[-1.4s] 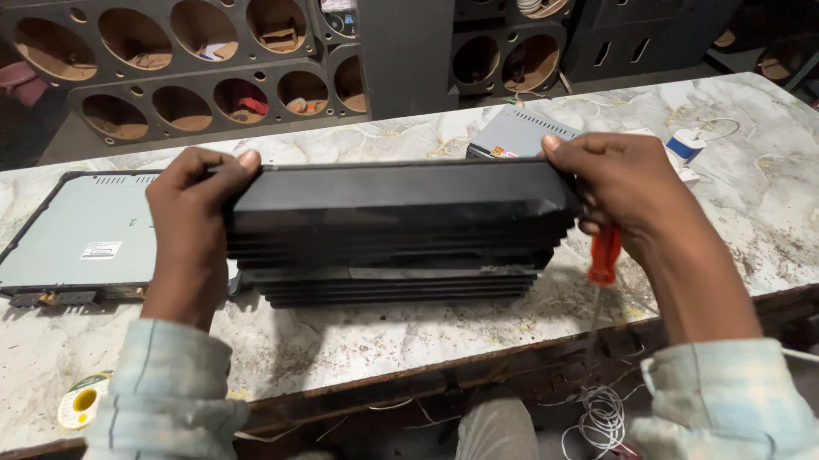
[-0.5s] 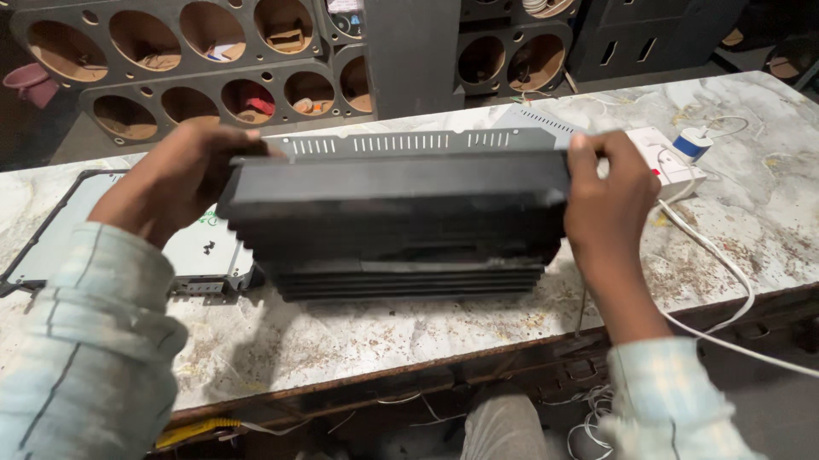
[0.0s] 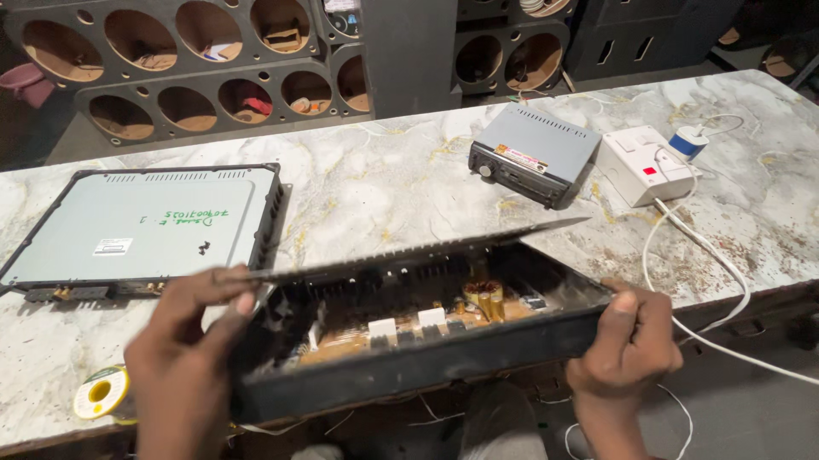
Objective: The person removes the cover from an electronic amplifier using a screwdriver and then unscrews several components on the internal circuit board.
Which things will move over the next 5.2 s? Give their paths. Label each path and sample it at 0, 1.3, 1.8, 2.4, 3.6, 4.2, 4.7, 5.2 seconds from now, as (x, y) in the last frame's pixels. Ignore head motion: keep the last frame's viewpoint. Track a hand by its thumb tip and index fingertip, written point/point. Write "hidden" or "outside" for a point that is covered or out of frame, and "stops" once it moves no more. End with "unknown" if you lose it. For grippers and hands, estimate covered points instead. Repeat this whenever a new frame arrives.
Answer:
black amplifier with circuit board: (422, 332) (416, 292) stops
gray metal cover with red writing: (403, 250) (393, 219) (85, 144) (106, 239) (73, 288) stops
red-handled screwdriver: hidden hidden hidden hidden (428, 278) (431, 286) (426, 268) (420, 249)
left hand: (251, 308)/(245, 292) (253, 197)/(265, 194) outside (99, 337)/(105, 327) (428, 349)/(427, 276) (424, 343)/(425, 280) (422, 298)/(419, 269) (414, 306)/(413, 287)
right hand: (627, 290)/(609, 291) (591, 286)/(604, 289) (600, 385)/(606, 391) (554, 397)/(562, 408) (431, 108)/(426, 153) (432, 142)/(433, 183) (424, 143)/(424, 164) (423, 138)/(419, 181)

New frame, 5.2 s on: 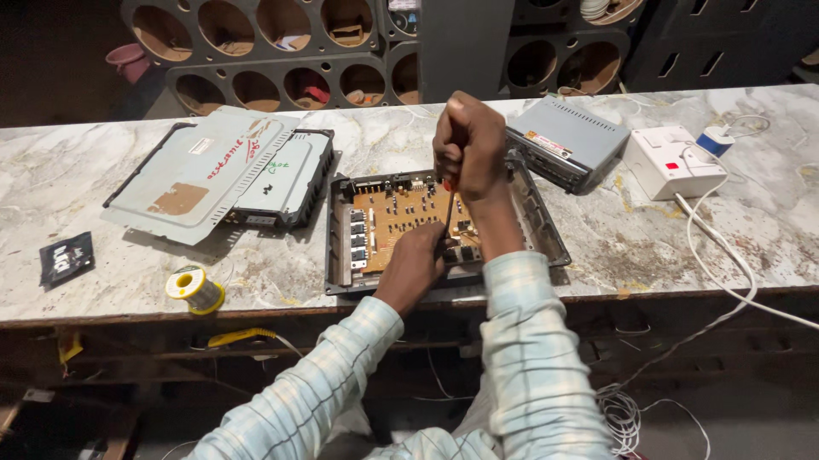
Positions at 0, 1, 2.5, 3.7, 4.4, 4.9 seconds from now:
red-handled screwdriver: (449, 192) (430, 135) (460, 144) (356, 168) (354, 160) (340, 155)
left hand: (439, 255)/(440, 238) (456, 251)/(444, 237) (468, 253)/(457, 232) (456, 247)/(447, 231) (440, 260)/(430, 252) (358, 283)/(342, 252)
right hand: (461, 98)/(454, 134) (463, 91)/(433, 122) (466, 110)/(453, 121) (386, 120)/(356, 159) (377, 118)/(354, 157) (368, 112)/(343, 153)

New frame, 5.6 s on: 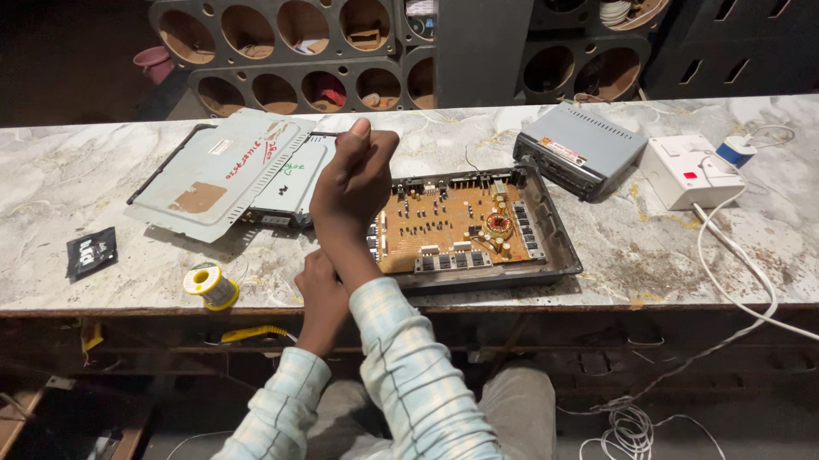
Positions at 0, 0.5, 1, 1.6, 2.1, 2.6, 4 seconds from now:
red-handled screwdriver: hidden hidden (316, 152) (320, 155) (324, 158) (333, 163) (349, 204)
left hand: (363, 268)/(346, 249) (363, 263)/(350, 258) (358, 263)/(352, 258) (360, 260)/(356, 254) (365, 255)/(359, 246) (365, 252)/(355, 242) (358, 270)/(345, 246)
right hand: (362, 124)/(354, 141) (326, 124)/(319, 149) (325, 119)/(312, 157) (314, 119)/(305, 152) (328, 113)/(322, 145) (349, 111)/(334, 144) (347, 225)/(357, 208)

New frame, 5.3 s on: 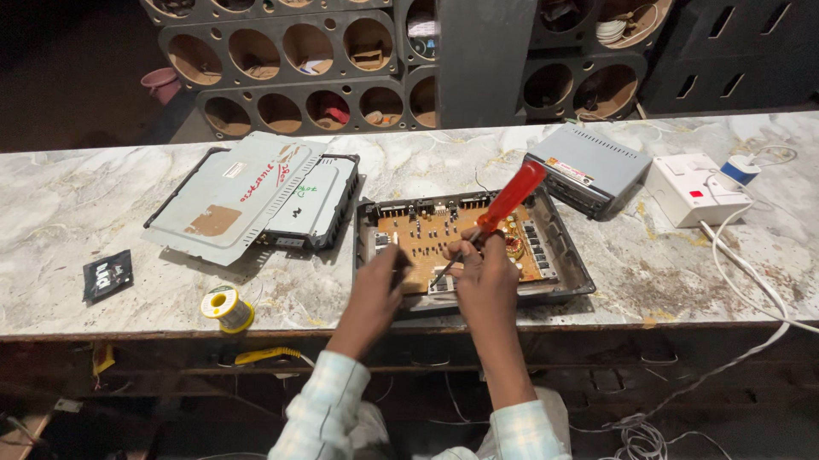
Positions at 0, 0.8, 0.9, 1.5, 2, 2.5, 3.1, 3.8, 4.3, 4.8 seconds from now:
red-handled screwdriver: (490, 220) (454, 220) (450, 221) (458, 216) (439, 229) (435, 181) (443, 197) (430, 228) (434, 221) (531, 218)
left hand: (410, 268)/(402, 263) (427, 273)/(423, 266) (422, 267)/(419, 262) (427, 296)/(433, 277) (426, 292)/(428, 277) (432, 282)/(429, 268) (439, 289)/(427, 284) (429, 289)/(422, 277) (433, 289)/(426, 285) (431, 278)/(419, 280)
right hand: (463, 243)/(462, 239) (443, 246)/(448, 239) (441, 246)/(447, 237) (440, 210)/(453, 212) (457, 129)/(438, 177) (432, 145)/(423, 167) (465, 137)/(443, 161) (412, 235)/(431, 219) (425, 240)/(436, 230) (501, 229)/(499, 225)

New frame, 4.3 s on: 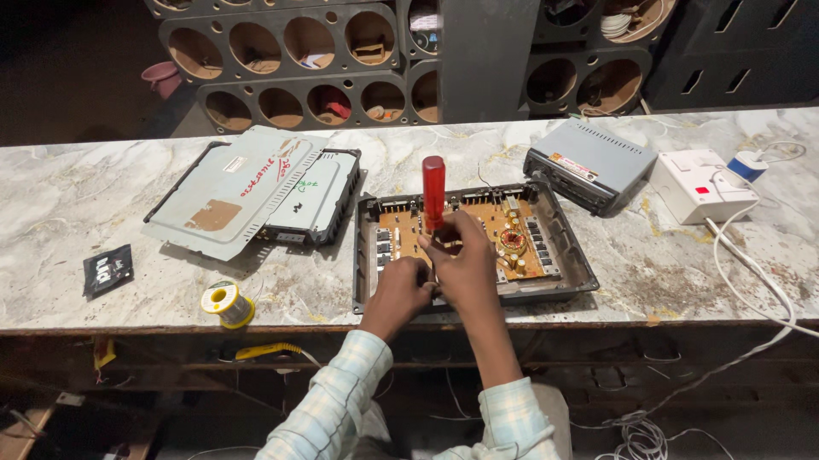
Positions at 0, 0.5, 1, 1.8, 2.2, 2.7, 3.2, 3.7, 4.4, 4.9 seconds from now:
red-handled screwdriver: (434, 217) (533, 215) (548, 220) (526, 210) (527, 204) (525, 221) (531, 199) (534, 177) (536, 202) (532, 207)
left hand: (433, 287)/(426, 282) (431, 275)/(419, 277) (422, 269)/(414, 265) (509, 270)/(506, 263) (512, 267)/(510, 264) (509, 268)/(509, 265) (516, 265)/(510, 260) (513, 263)/(509, 255) (508, 279)/(505, 262) (508, 284)/(497, 275)
right hand: (425, 237)/(436, 227) (502, 226)/(501, 222) (540, 250)/(541, 239) (512, 237)/(526, 213) (546, 137)/(551, 153) (576, 127)/(554, 153) (570, 130)/(554, 143) (572, 124)/(540, 151) (517, 223)/(536, 215) (512, 230)/(526, 221)

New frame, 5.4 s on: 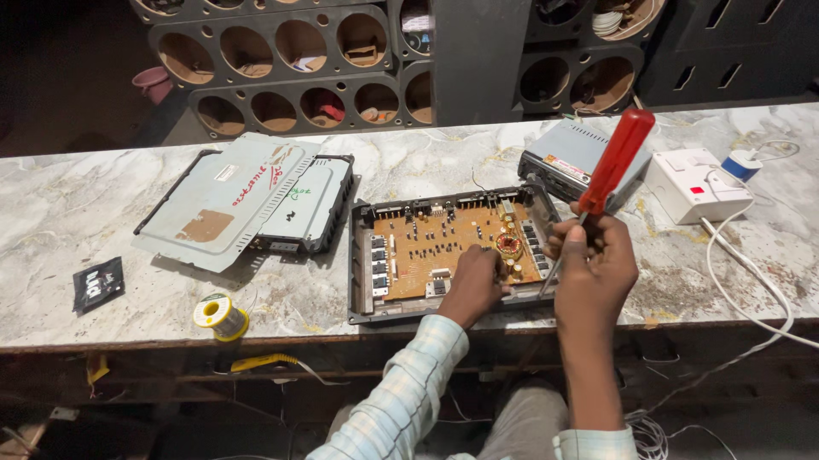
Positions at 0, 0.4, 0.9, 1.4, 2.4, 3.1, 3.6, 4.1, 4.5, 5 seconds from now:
red-handled screwdriver: (592, 201) (599, 225) (555, 259) (506, 274) (425, 275) (482, 329) (476, 342) (458, 235) (374, 217) (383, 199)
handful of small screws: hidden hidden hidden hidden (429, 369) (315, 414) hidden hidden hidden hidden
left hand: (507, 286)/(497, 276) (487, 251)/(482, 256) (458, 280)/(456, 275) (466, 272)/(460, 266) (411, 338)/(429, 345) (300, 395)/(311, 396) (314, 354)/(311, 344) (323, 280)/(319, 263) (363, 295)/(371, 259) (360, 295)/(375, 248)
right hand: (570, 230)/(570, 214) (576, 245)/(573, 239) (534, 267)/(531, 274) (503, 293)/(517, 287) (426, 308)/(435, 307) (465, 341)/(460, 345) (461, 352)/(458, 356) (439, 257)/(444, 264) (381, 240)/(378, 234) (388, 227)/(391, 229)

